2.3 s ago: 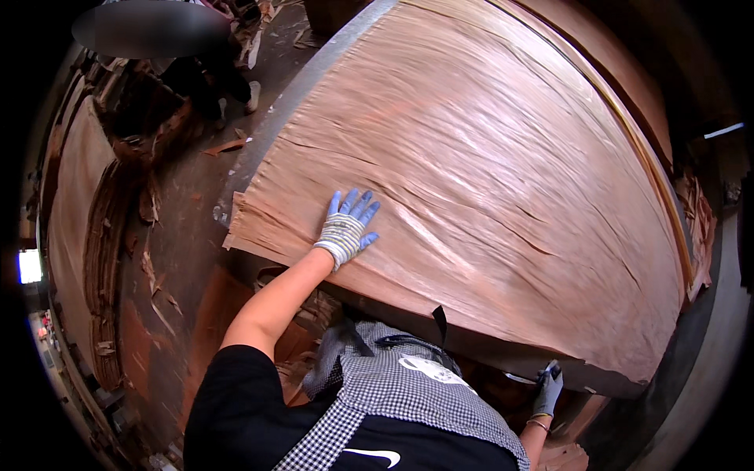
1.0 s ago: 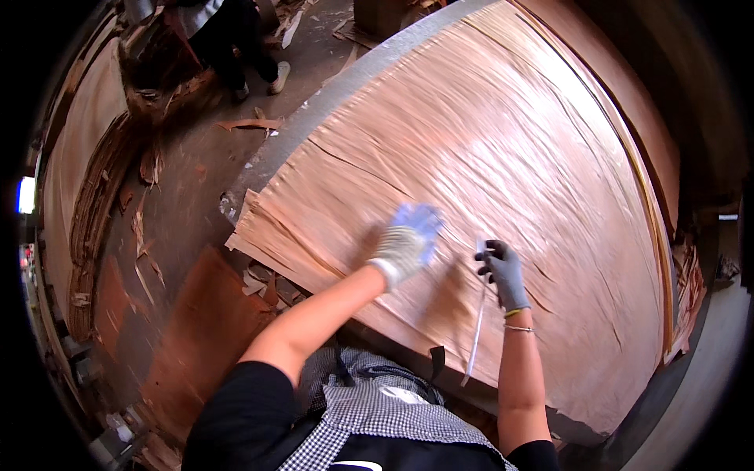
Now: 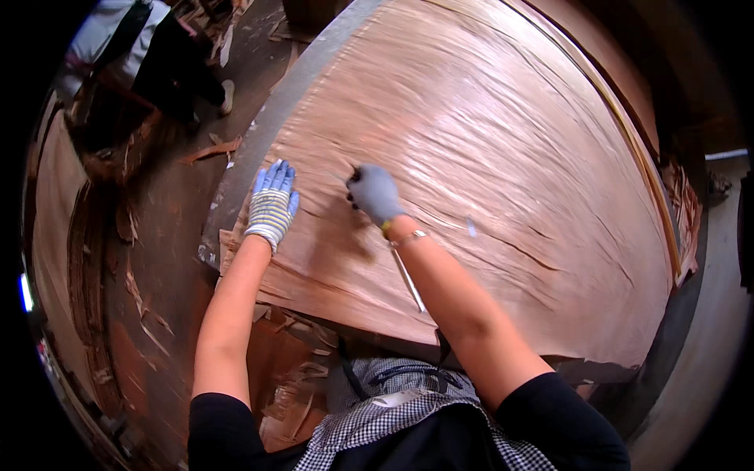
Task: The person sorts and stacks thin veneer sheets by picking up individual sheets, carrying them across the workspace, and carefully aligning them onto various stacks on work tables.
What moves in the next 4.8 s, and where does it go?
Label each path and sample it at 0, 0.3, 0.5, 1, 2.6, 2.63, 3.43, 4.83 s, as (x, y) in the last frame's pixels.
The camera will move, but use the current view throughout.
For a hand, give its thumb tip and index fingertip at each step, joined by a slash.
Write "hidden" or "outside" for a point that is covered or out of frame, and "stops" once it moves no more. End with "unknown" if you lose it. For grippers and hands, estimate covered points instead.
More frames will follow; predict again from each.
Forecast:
small black-handled knife: (353, 188) (441, 223) (538, 309) (544, 278) (521, 449) (521, 449) (563, 450) (647, 377)
white tape strip: (408, 280) (435, 261) (480, 302) (530, 296) (524, 442) (523, 444) (567, 437) (651, 368)
left hand: (296, 195)/(292, 169) (383, 212)/(389, 178) (428, 233)/(440, 202) (542, 280)/(551, 263) (592, 302)/(602, 287) (592, 312)/(602, 298) (619, 378)/(624, 376) (634, 357)/(637, 352)
right hand: (347, 182)/(353, 189) (445, 221)/(442, 225) (543, 280)/(540, 280) (553, 275)/(550, 276) (524, 447)/(517, 451) (524, 448)/(518, 452) (564, 450)/(562, 448) (650, 371)/(649, 370)

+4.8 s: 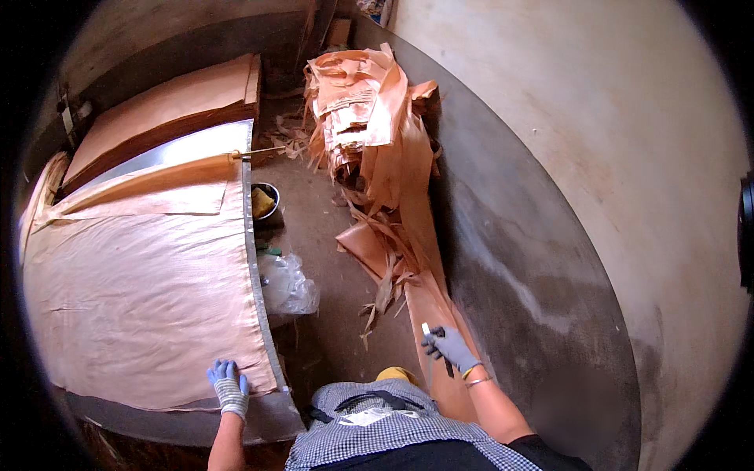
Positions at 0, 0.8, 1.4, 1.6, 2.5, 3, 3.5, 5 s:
large thin veneer sheet: (130, 288) (130, 288) (130, 288) (130, 288) (130, 288) (130, 288) (105, 290) (106, 268)
long bamboo pole: (147, 172) (147, 172) (147, 172) (147, 172) (152, 169) (122, 175) (122, 175) (172, 164)
small black-handled knife: (443, 353) (398, 224) (335, 143) (298, 140) (284, 167) hidden hidden hidden
white tape strip: (425, 331) (385, 216) (339, 164) hidden hidden hidden hidden hidden
left hand: (242, 379)/(232, 366) (242, 372)/(225, 376) (255, 376)/(241, 381) (297, 347)/(277, 349) (291, 311)/(274, 321) (246, 336)/(232, 357) (260, 346)/(247, 369) (236, 326)/(222, 351)
right hand: (428, 337)/(426, 339) (385, 215)/(385, 217) (330, 145)/(332, 147) (290, 138)/(297, 143) (268, 165)/(261, 166) (232, 160)/(234, 161) (236, 168)/(237, 167) (289, 139)/(295, 137)

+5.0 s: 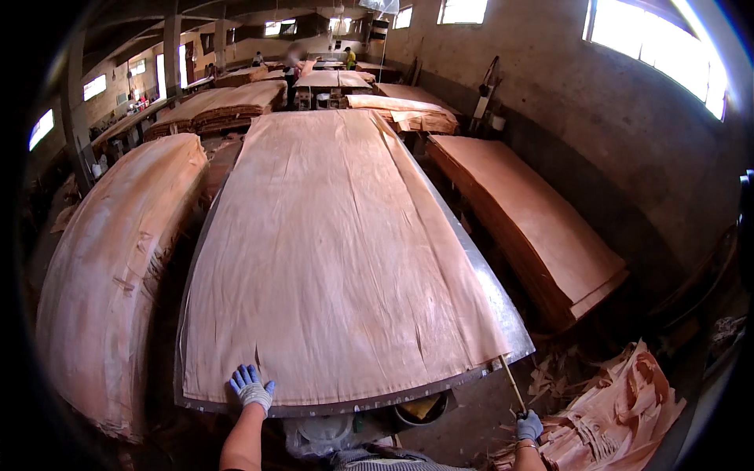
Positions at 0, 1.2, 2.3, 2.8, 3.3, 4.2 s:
large thin veneer sheet: (330, 230) (325, 239) (334, 262) (333, 263) (343, 277) (320, 265)
long bamboo pole: (454, 277) (369, 238) (381, 245) (382, 243) (392, 270) (359, 262)
small black-handled knife: hidden hidden hidden hidden (434, 379) (452, 426)
left hand: (274, 384)/(250, 366) (245, 402)/(219, 390) (248, 387)/(226, 370) (249, 375)/(226, 358) (239, 379)/(220, 363) (250, 395)/(225, 383)
right hand: (518, 410)/(524, 415) (436, 411)/(443, 414) (439, 384)/(445, 378) (436, 375)/(443, 371) (433, 378)/(440, 372) (432, 384)/(436, 388)

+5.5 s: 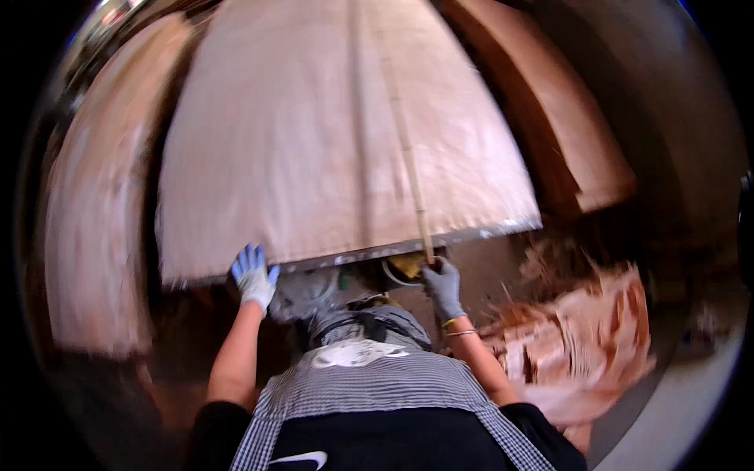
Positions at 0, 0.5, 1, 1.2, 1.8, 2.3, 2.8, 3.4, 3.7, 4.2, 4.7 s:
long bamboo pole: (403, 135) (440, 39) stops
small black-handled knife: hidden (418, 199) (353, 187) (329, 184) (266, 176) (209, 184) (201, 105) (203, 48) (230, 29) (238, 1) outside
left hand: (276, 268)/(261, 245) (271, 366)/(254, 358) (218, 361)/(216, 357) (209, 368)/(209, 365) (174, 359)/(179, 362) (118, 263)/(121, 265) (135, 169)/(140, 170) (158, 84)/(161, 87) (176, 54)/(179, 56) (191, 28)/(191, 32) (218, 4)/(220, 6)
right hand: (425, 263)/(427, 264) (414, 193)/(419, 187) (332, 253)/(338, 247) (339, 253)/(344, 251) (267, 179)/(273, 178) (205, 186)/(213, 186) (211, 180)/(218, 184) (201, 48)/(205, 50) (227, 29)/(228, 32) (236, 1)/(238, 3) outside

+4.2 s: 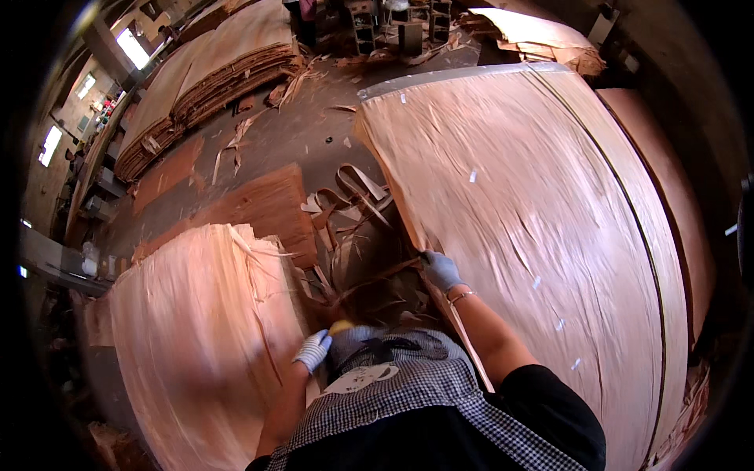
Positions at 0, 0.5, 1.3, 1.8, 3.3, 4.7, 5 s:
small black-handled knife: (424, 256) (422, 178) (372, 135) (415, 220) outside outside outside
narrow veneer offcut strip: (389, 183) (389, 183) (389, 183) (402, 242) (450, 353) hidden hidden
left hand: (331, 341)/(327, 334) (323, 220)/(326, 219) (357, 114)/(367, 115) (383, 176)/(396, 176) (469, 386)/(473, 385) outside outside
right hand: (423, 260)/(424, 258) (416, 181)/(418, 187) (374, 141)/(378, 140) (417, 233)/(420, 231) outside outside outside

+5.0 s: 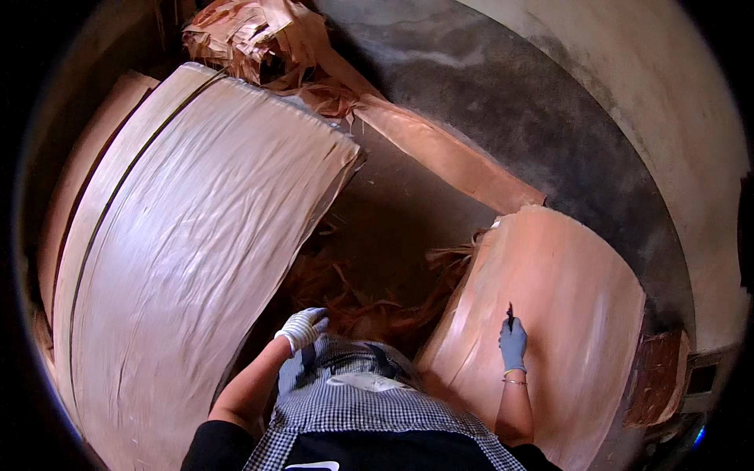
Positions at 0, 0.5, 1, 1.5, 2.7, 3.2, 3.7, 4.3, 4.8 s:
large thin veneer sheet: (177, 247) (177, 247) (177, 247) (177, 247) (177, 247) (177, 247) (174, 170) (165, 112) (148, 110)
long bamboo pole: (112, 198) (112, 198) (112, 198) (112, 198) (180, 88) (260, 144) (378, 164) (273, 97) (175, 85)
small black-handled knife: (510, 317) (485, 202) (457, 120) (434, 71) (278, 44) hidden hidden hidden (249, 47)
left hand: (327, 322)/(327, 312) (345, 161)/(347, 152) (295, 128)/(271, 127) (283, 123)/(274, 135) (276, 40)/(264, 41) (291, 73)/(282, 75) (317, 162)/(322, 175) (312, 117)/(299, 114) (287, 135)/(287, 133)
right hand: (504, 322)/(505, 328) (510, 286)/(509, 289) (497, 163)/(498, 166) (435, 75)/(434, 77) (281, 47)/(281, 50) (313, 48)/(310, 53) (326, 52)/(321, 57) (303, 58)/(303, 59) (237, 54)/(244, 55)

